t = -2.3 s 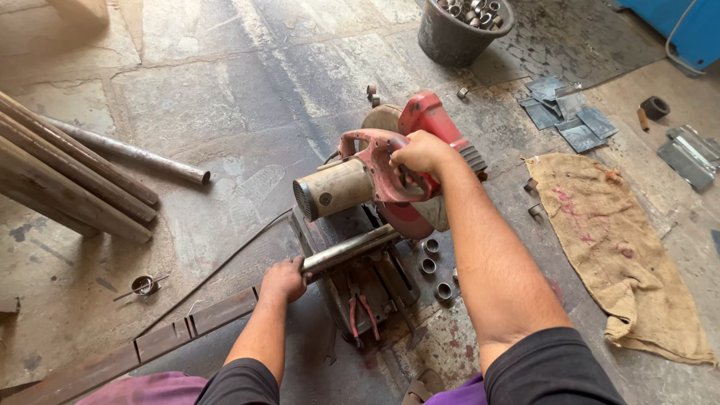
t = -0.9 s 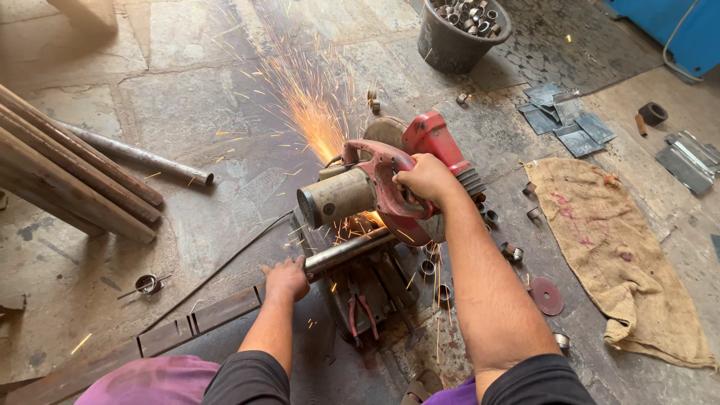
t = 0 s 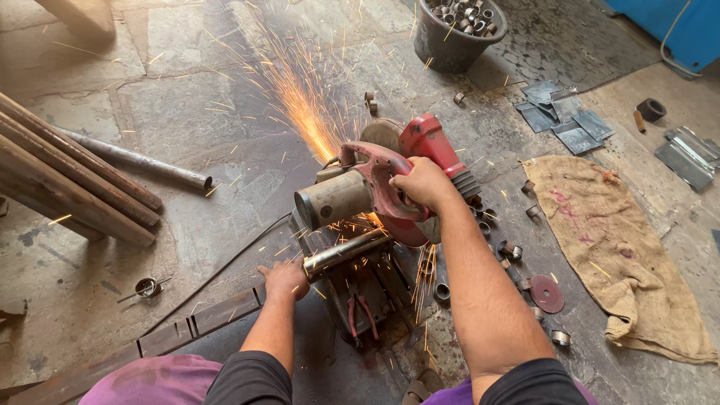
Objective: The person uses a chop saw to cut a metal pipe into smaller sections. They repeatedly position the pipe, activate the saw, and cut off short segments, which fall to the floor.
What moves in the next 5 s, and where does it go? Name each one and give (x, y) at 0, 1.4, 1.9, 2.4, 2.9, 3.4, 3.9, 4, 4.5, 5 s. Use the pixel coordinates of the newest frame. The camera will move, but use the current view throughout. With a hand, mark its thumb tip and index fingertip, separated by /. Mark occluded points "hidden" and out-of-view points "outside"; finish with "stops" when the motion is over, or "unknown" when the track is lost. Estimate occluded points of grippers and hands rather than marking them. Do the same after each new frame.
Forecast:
red chop saw: (382, 191) (383, 197) (384, 200) (386, 202) stops
right hand: (393, 183)/(396, 179) (395, 194)/(400, 189) (396, 198)/(401, 192) (399, 204)/(404, 197) (401, 210)/(405, 199) (402, 215)/(407, 201) (402, 219)/(407, 205) (402, 220)/(408, 206) stops

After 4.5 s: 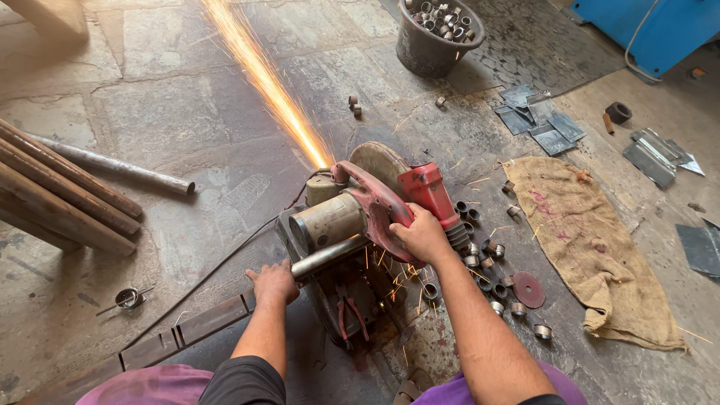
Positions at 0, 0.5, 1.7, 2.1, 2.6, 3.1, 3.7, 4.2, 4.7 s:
red chop saw: (374, 213) (374, 212) (364, 180) (366, 182) (364, 182) (367, 181) (367, 185) stops
short steel pipe: (327, 256) (329, 256) (336, 265) (344, 274) (334, 256) (325, 264) (348, 279) (334, 254) (337, 252)
cut steel pipe ring: hidden hidden hidden hidden (378, 270) (383, 271) (413, 298) stops
left hand: (286, 287)/(287, 265) (295, 286)/(287, 263) (297, 293)/(303, 270) (302, 304)/(307, 279) (289, 289)/(296, 263) (274, 285)/(284, 264) (302, 292)/(310, 277) (298, 284)/(299, 259) (306, 277)/(301, 257)
right hand: (391, 228)/(397, 213) (393, 228)/(399, 213) (371, 161)/(376, 159) (371, 163)/(376, 158) (371, 163)/(375, 161) (372, 164)/(376, 162) (373, 168)/(377, 163) (371, 170)/(374, 167) (375, 172)/(379, 172)

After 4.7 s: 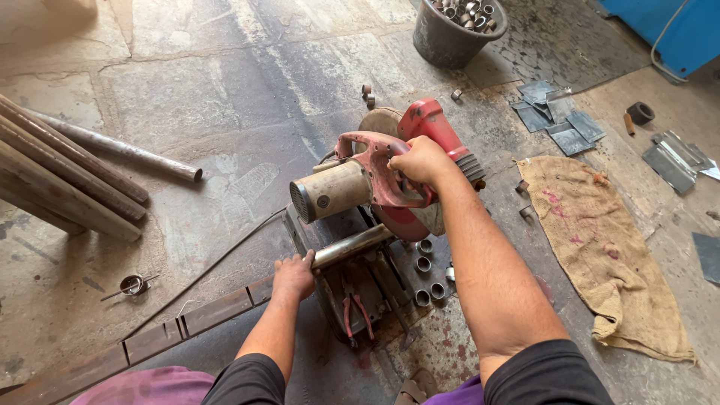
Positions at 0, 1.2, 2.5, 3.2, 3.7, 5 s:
red chop saw: (379, 181) (381, 184) (383, 186) (383, 189) (384, 190) (383, 197)
right hand: (393, 166)/(396, 167) (388, 173)/(391, 172) (391, 176)/(394, 174) (395, 181)/(399, 180) (395, 184)/(400, 181) (397, 197)/(404, 193)

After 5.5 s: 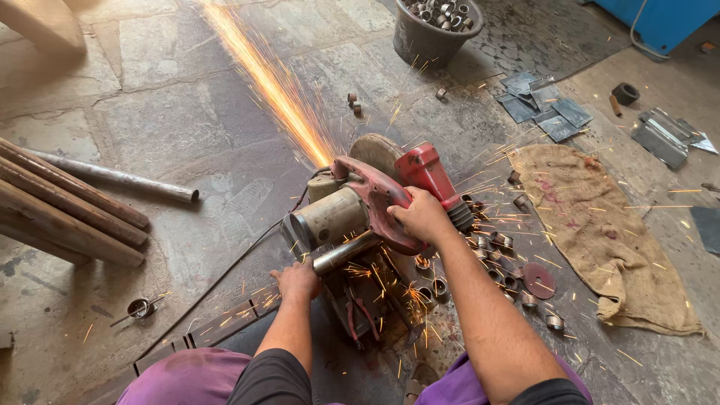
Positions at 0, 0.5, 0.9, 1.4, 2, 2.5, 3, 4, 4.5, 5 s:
red chop saw: (376, 208) (375, 210) (375, 212) (376, 214) (375, 213) (375, 209) (364, 178) (360, 179) (363, 186) (366, 190)
right hand: (390, 211)/(396, 201) (391, 218)/(397, 207) (391, 220)/(398, 204) (393, 224)/(400, 208) (394, 227)/(404, 206) (393, 219)/(397, 211) (369, 156)/(374, 156) (365, 161)/(371, 160) (372, 172)/(378, 175) (374, 178)/(380, 182)

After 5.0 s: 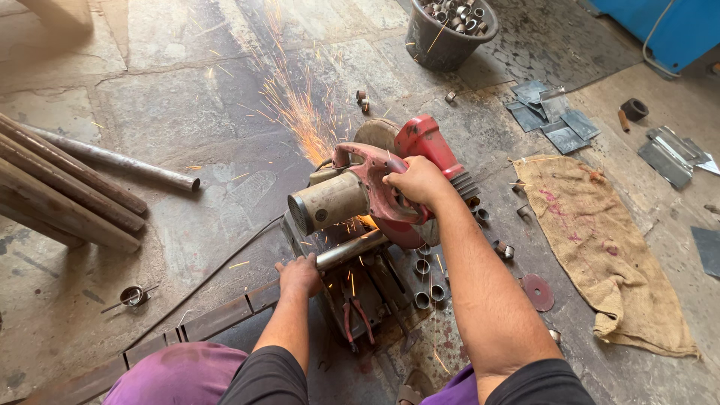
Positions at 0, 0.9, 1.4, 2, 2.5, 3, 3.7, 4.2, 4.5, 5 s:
red chop saw: (377, 192) (376, 194) (377, 194) (378, 194) (378, 196) (378, 198) (379, 202) (379, 203) stops
right hand: (386, 182)/(392, 185) (386, 184)/(391, 185) (388, 184)/(393, 185) (387, 187)/(392, 186) (389, 189)/(395, 188) (389, 195)/(399, 194) (392, 201)/(401, 200) (393, 206)/(400, 203) (393, 207)/(402, 201) (395, 214)/(406, 203)

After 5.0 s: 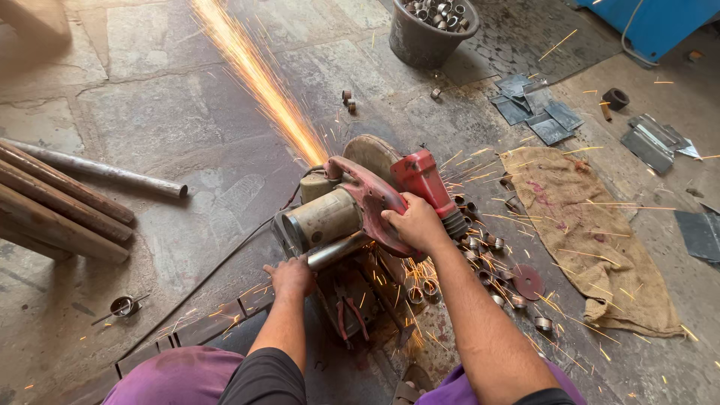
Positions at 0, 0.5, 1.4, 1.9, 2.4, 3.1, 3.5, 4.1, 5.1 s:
red chop saw: (369, 207) (370, 209) (370, 213) (370, 213) (371, 216) (360, 179) (358, 176) stops
short steel pipe: (335, 251) (334, 252) (334, 255) (334, 256) (333, 258) (339, 250) (337, 253) (343, 234) (344, 219)
left hand: (309, 278)/(305, 260) (312, 276)/(304, 264) (308, 281)/(300, 262) (315, 282)/(301, 260) (309, 280)/(300, 266) (307, 282)/(303, 262) (307, 278)/(303, 260) (329, 255)/(322, 241) (338, 237)/(330, 228)
right hand: (384, 214)/(394, 202) (386, 219)/(395, 208) (388, 225)/(398, 213) (388, 226)/(400, 210) (390, 231)/(398, 215) (365, 155)/(373, 156) (360, 149)/(371, 153) (357, 145)/(370, 144) (361, 148)/(374, 148)

